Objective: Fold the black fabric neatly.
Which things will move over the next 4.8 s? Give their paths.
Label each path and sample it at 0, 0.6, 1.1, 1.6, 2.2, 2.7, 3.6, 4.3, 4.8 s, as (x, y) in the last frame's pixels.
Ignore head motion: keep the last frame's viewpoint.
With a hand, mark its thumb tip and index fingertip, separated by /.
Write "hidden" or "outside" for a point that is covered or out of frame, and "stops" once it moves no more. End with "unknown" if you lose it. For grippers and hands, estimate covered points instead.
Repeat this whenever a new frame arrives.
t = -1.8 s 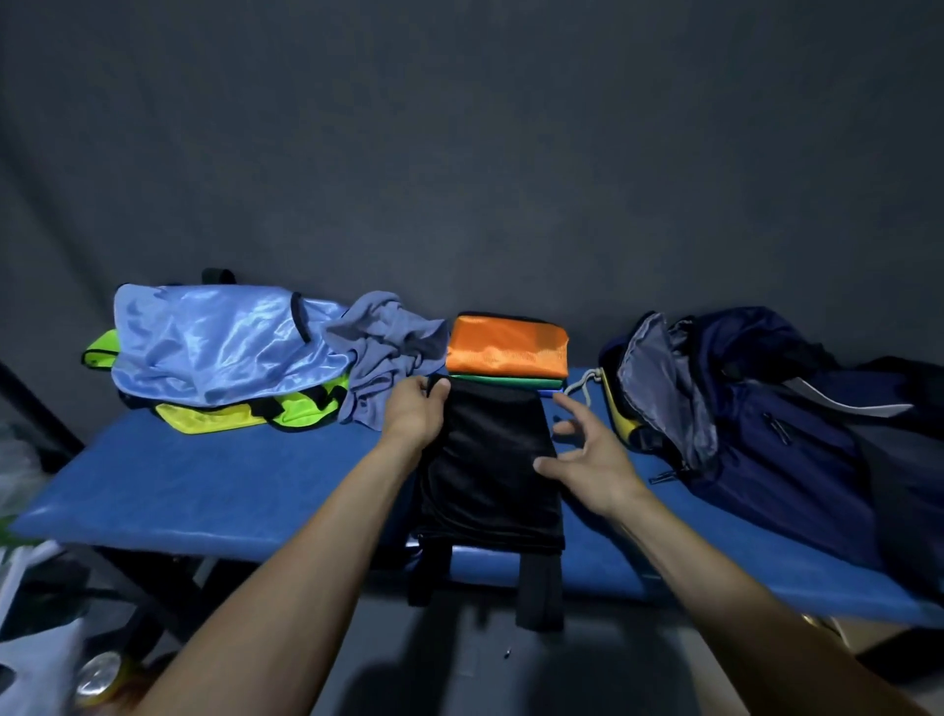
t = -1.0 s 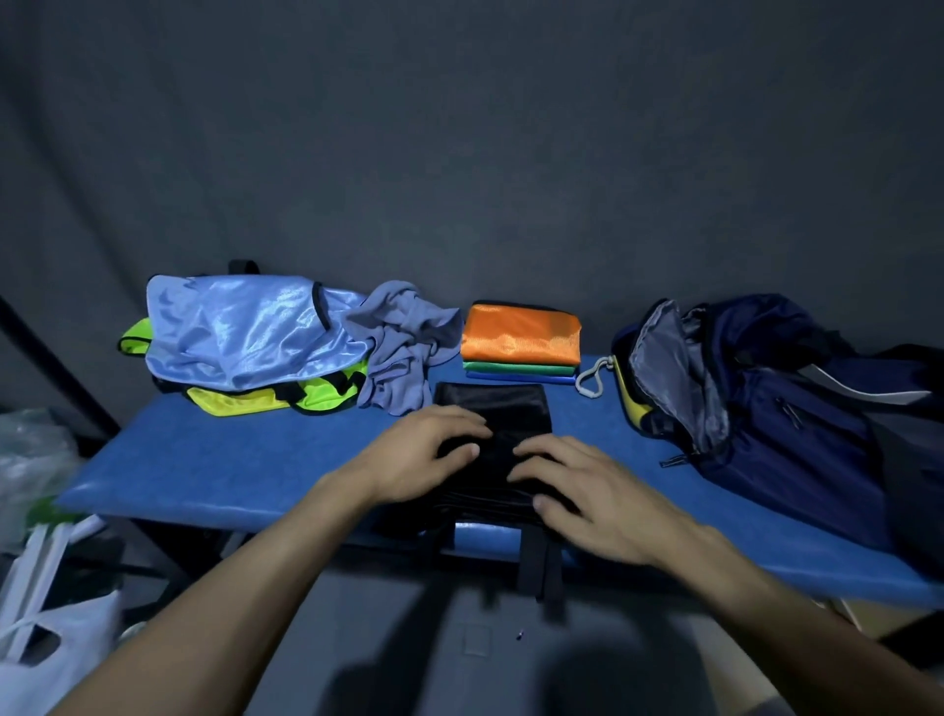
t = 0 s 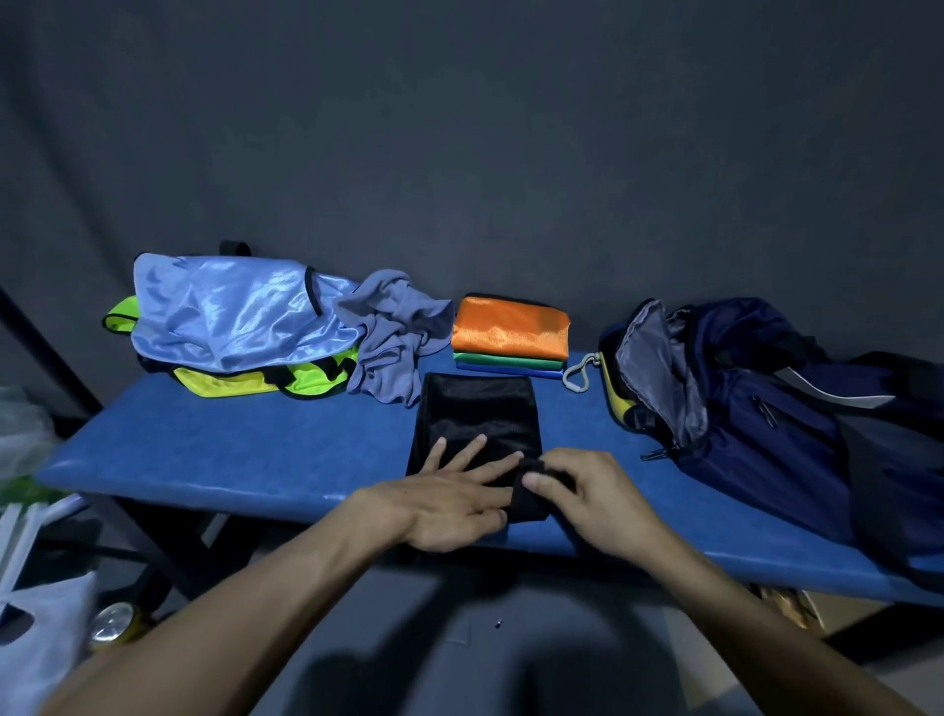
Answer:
black fabric bib: (476, 434) (475, 434) (473, 447) (475, 450) (477, 446) (476, 441) (485, 451) stops
left hand: (503, 514)/(530, 501) (481, 496)/(512, 480) (367, 564)/(380, 509) (422, 522)/(424, 514) (429, 453)/(426, 455) (442, 508)/(435, 455) (433, 408)/(403, 442) (421, 402)/(411, 421) (413, 395)/(413, 395)
right hand: (525, 474)/(546, 494) (512, 470)/(513, 476) (493, 503)/(510, 487) (496, 519)/(507, 486) (521, 501)/(513, 485) (527, 498)/(509, 469) (517, 411)/(516, 427) (520, 414)/(528, 429) (528, 418)/(525, 424)

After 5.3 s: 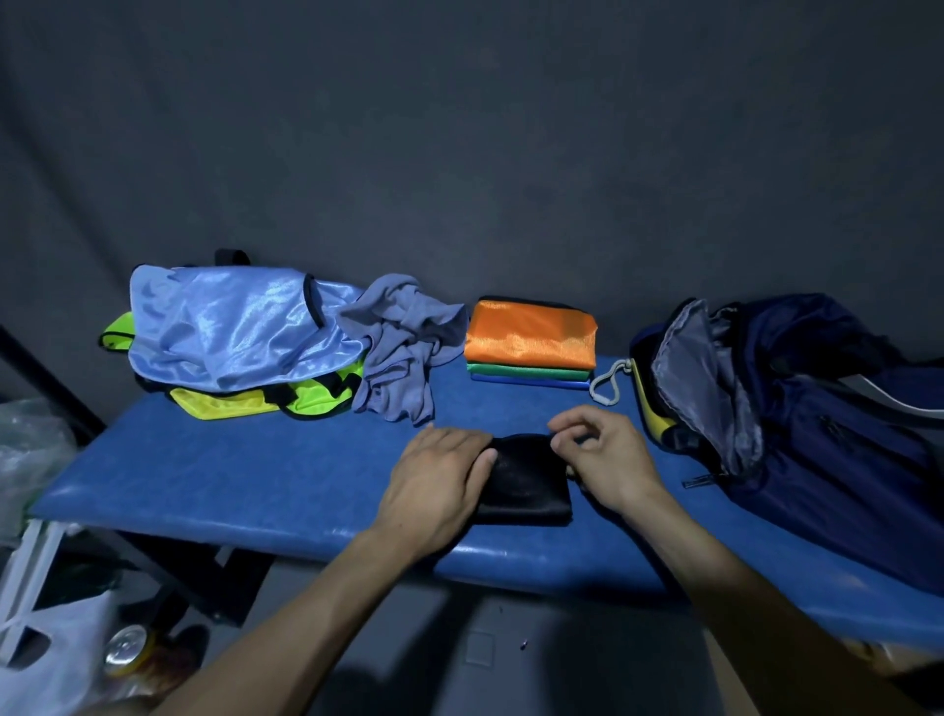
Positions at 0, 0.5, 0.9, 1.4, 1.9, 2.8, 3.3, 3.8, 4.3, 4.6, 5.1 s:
black fabric bib: (510, 478) (511, 478) (513, 479) (510, 483) (483, 476) (485, 460) (487, 464) (494, 457) (493, 474) (496, 474) (520, 406)
left hand: (488, 446)/(487, 451) (488, 452)/(490, 440) (491, 453)/(491, 440) (497, 462)/(489, 431) (437, 425)/(436, 436) (456, 410)/(444, 419) (458, 417)/(448, 427) (460, 409)/(459, 416) (451, 420)/(454, 425) (452, 437)/(438, 457) (469, 379)/(466, 397)
right hand: (557, 437)/(551, 432) (553, 447)/(537, 429) (560, 434)/(542, 435) (517, 419)/(536, 443) (524, 415)/(540, 440) (527, 417)/(542, 438) (527, 416)/(540, 438) (531, 415)/(564, 446) (525, 427)/(543, 438) (530, 421)/(548, 431) (554, 374)/(567, 383)

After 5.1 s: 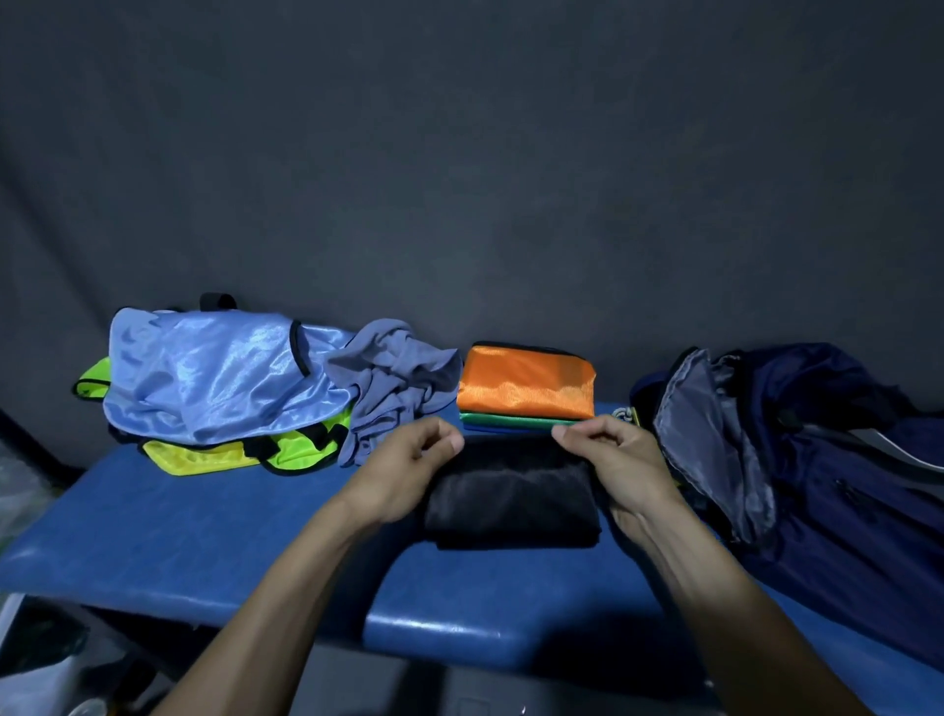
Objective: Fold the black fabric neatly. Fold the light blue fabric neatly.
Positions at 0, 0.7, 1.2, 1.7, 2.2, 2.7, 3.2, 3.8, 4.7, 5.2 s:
black fabric bib: (512, 492) (523, 352) (528, 320) (520, 347) (532, 362) stops
light blue satin bib with black trim: (221, 375) (221, 375) (221, 375) (221, 375) (221, 375) (221, 375) (221, 375) (232, 365) (469, 548) (470, 557)
left hand: (460, 436)/(457, 455) (483, 325)/(482, 340) (518, 359)/(519, 347) (497, 356)/(492, 350) (509, 363)/(511, 348) (501, 367)/(508, 353) (479, 359)/(488, 340) (222, 364)/(228, 364) (447, 466)/(449, 423) (438, 378)/(461, 365)
right hand: (551, 431)/(565, 440) (547, 365)/(550, 337) (535, 357)/(533, 335) (531, 367)/(546, 351) (540, 372)/(555, 345) (540, 378)/(544, 353) (530, 369)/(541, 349) (470, 403)/(473, 375) (659, 317)/(638, 350) (482, 501)/(487, 459)

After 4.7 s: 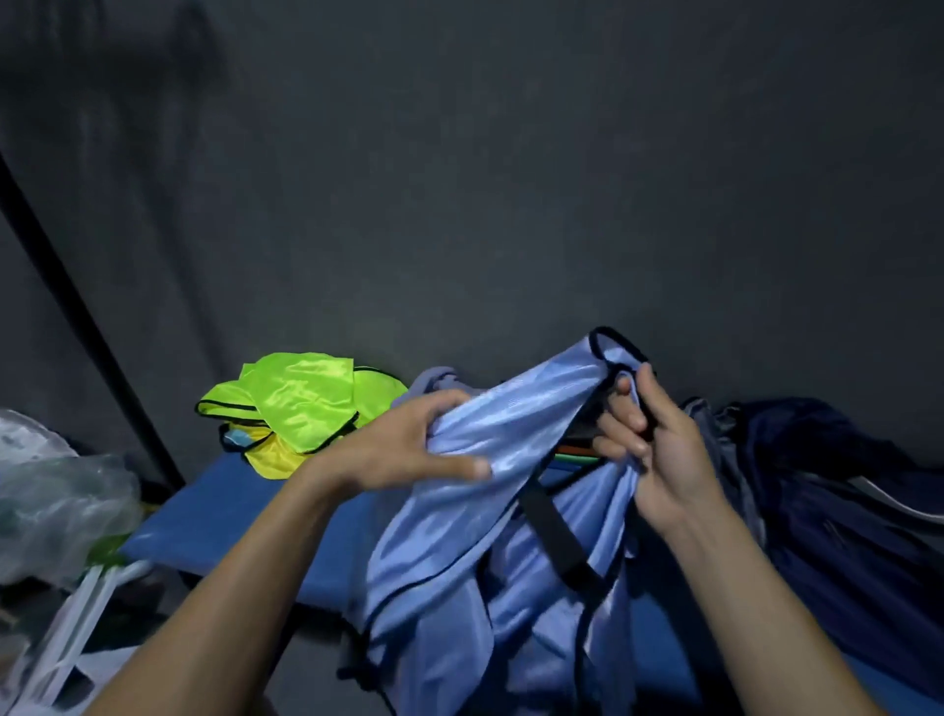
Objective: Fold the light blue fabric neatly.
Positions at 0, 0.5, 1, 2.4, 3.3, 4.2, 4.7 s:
light blue satin bib with black trim: (501, 524) (501, 532) (566, 483) (591, 556) (587, 542) (601, 565) (584, 570)
left hand: (488, 461)/(490, 434) (485, 398)/(501, 391) (527, 496)/(520, 456) (608, 545)/(581, 540) (518, 401)/(512, 360) (591, 528)/(568, 467) (575, 449)/(561, 473)
right hand: (641, 363)/(624, 384) (512, 484)/(517, 456) (624, 346)/(612, 348) (705, 406)/(672, 418) (611, 437)/(607, 440) (617, 395)/(619, 415) (573, 456)/(562, 437)

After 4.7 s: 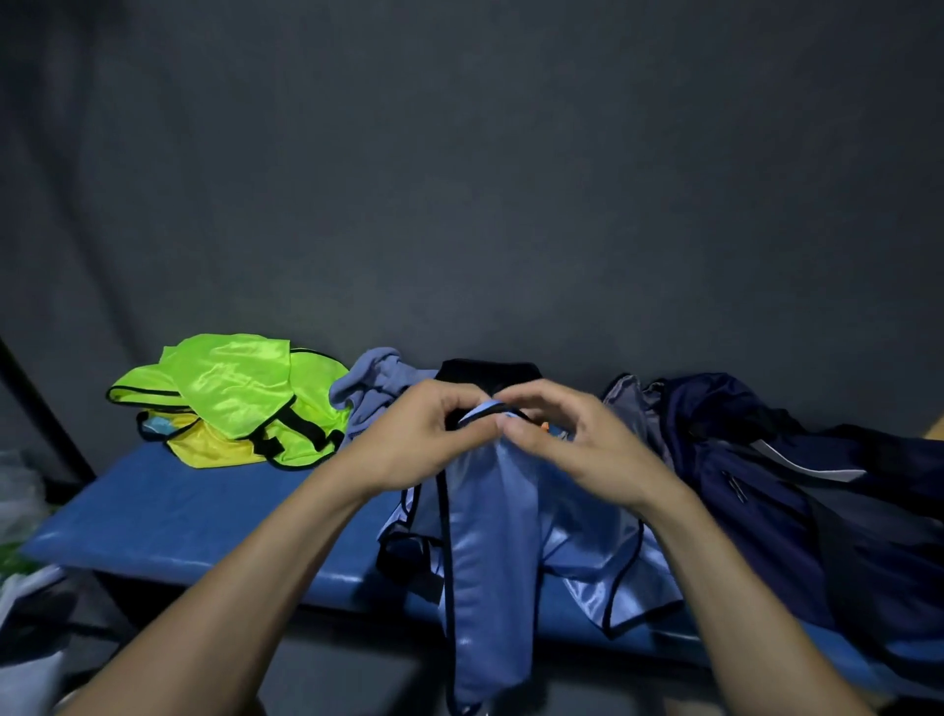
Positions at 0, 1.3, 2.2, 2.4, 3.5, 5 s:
light blue satin bib with black trim: (516, 531) (497, 475) (488, 460) (490, 441) (481, 433) (481, 443)
left hand: (509, 419)/(497, 442) (458, 203)/(493, 190) (363, 335)/(398, 362) (377, 383)/(369, 392) (480, 240)/(466, 271) (501, 197)/(494, 252)
right hand: (507, 426)/(498, 409) (516, 311)/(540, 333) (559, 254)/(563, 285) (548, 223)/(553, 259) (532, 243)/(537, 273) (489, 174)/(496, 184)

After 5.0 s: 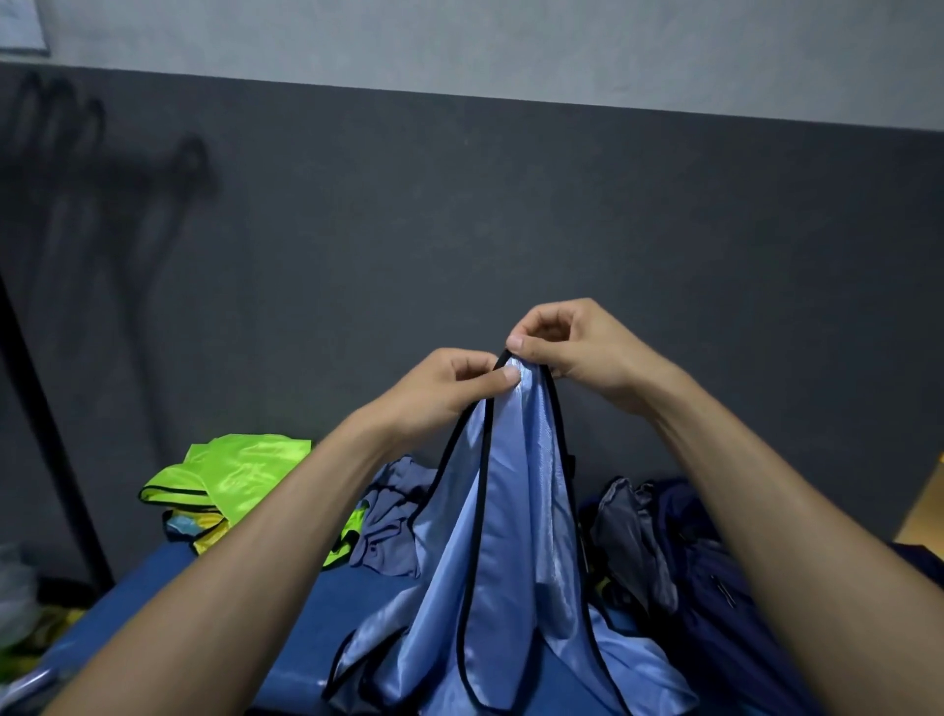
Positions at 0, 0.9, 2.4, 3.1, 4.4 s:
light blue satin bib with black trim: (504, 561) (484, 496) (505, 457) (503, 524) (592, 472)
left hand: (518, 366)/(512, 400) (349, 365)/(352, 379) (282, 233)/(301, 247) (506, 303)/(492, 317) (527, 301)/(522, 230)
right hand: (508, 344)/(513, 352) (643, 351)/(641, 352) (782, 298)/(765, 285) (542, 301)/(562, 293) (649, 191)/(612, 131)

